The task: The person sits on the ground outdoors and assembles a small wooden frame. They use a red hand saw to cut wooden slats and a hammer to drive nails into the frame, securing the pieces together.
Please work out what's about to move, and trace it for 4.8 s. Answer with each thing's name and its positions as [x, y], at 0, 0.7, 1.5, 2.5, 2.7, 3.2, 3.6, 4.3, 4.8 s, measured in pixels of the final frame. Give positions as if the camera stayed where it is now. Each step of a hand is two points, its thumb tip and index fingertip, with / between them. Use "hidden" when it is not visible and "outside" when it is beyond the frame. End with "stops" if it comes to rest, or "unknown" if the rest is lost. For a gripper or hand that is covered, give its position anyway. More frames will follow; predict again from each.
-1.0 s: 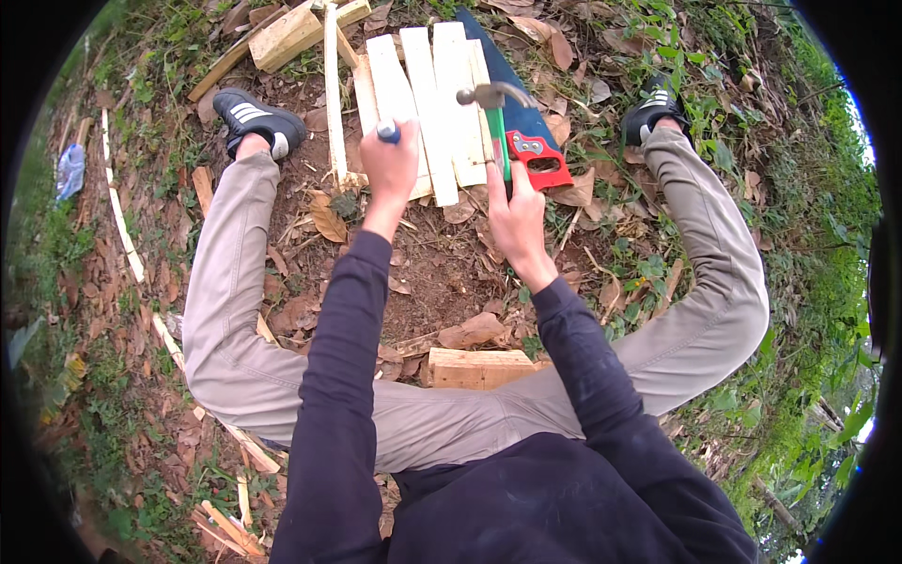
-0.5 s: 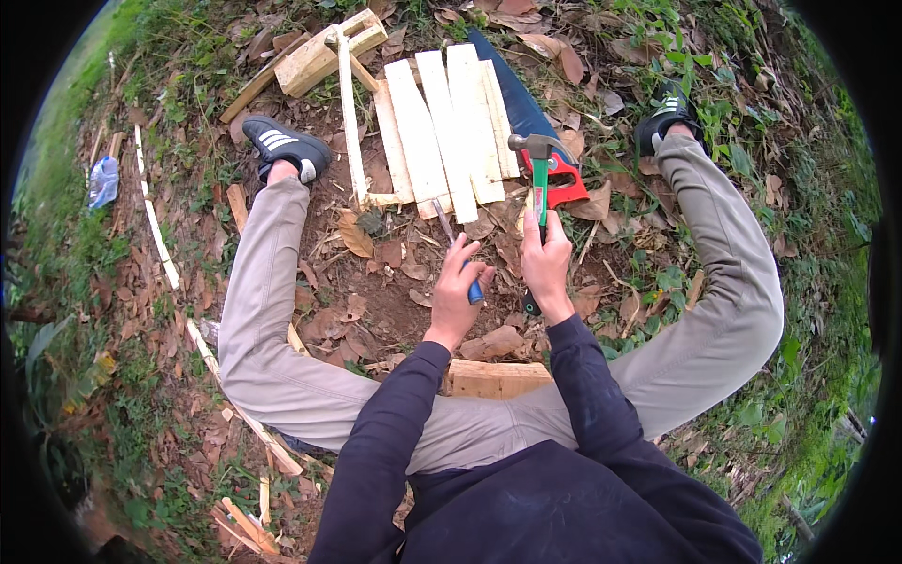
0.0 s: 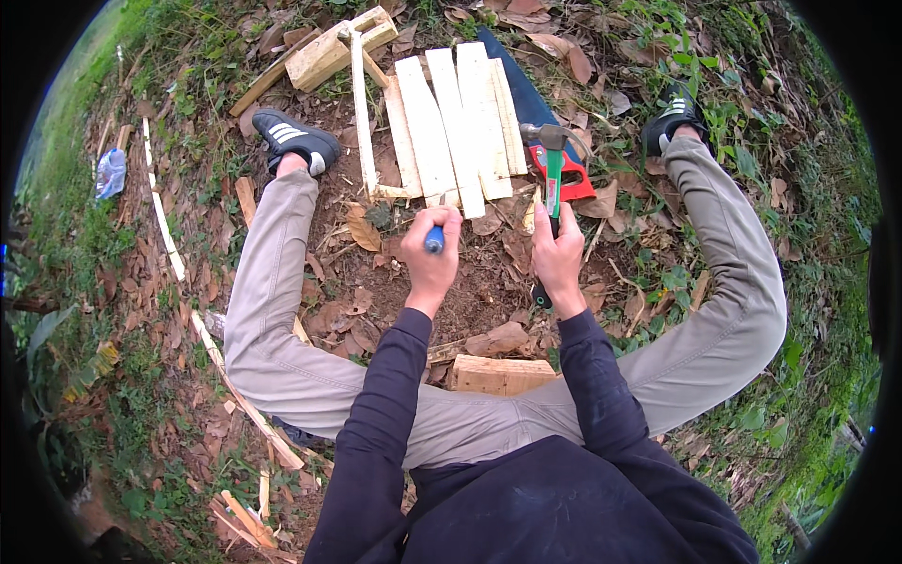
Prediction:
green-handled claw hammer: [552, 183] [558, 184] [556, 183] [553, 185] [554, 185] [553, 185] [553, 185] [552, 185] [555, 204]
blue-handled chisel: [435, 235] [418, 180] [416, 181] [411, 192] [410, 194] [413, 201] [412, 202] [411, 203] [440, 223]
left hand: [454, 217]/[453, 224] [445, 166]/[439, 184] [442, 171]/[436, 189] [437, 179]/[432, 198] [437, 181]/[431, 200] [440, 186]/[433, 203] [439, 187]/[431, 204] [439, 186]/[432, 204] [460, 203]/[450, 217]
right hand: [540, 208]/[540, 220] [544, 206]/[545, 220] [542, 207]/[542, 218] [542, 205]/[543, 217] [541, 206]/[542, 218] [541, 206]/[542, 218] [541, 206]/[541, 219] [540, 207]/[541, 219] [544, 231]/[548, 241]

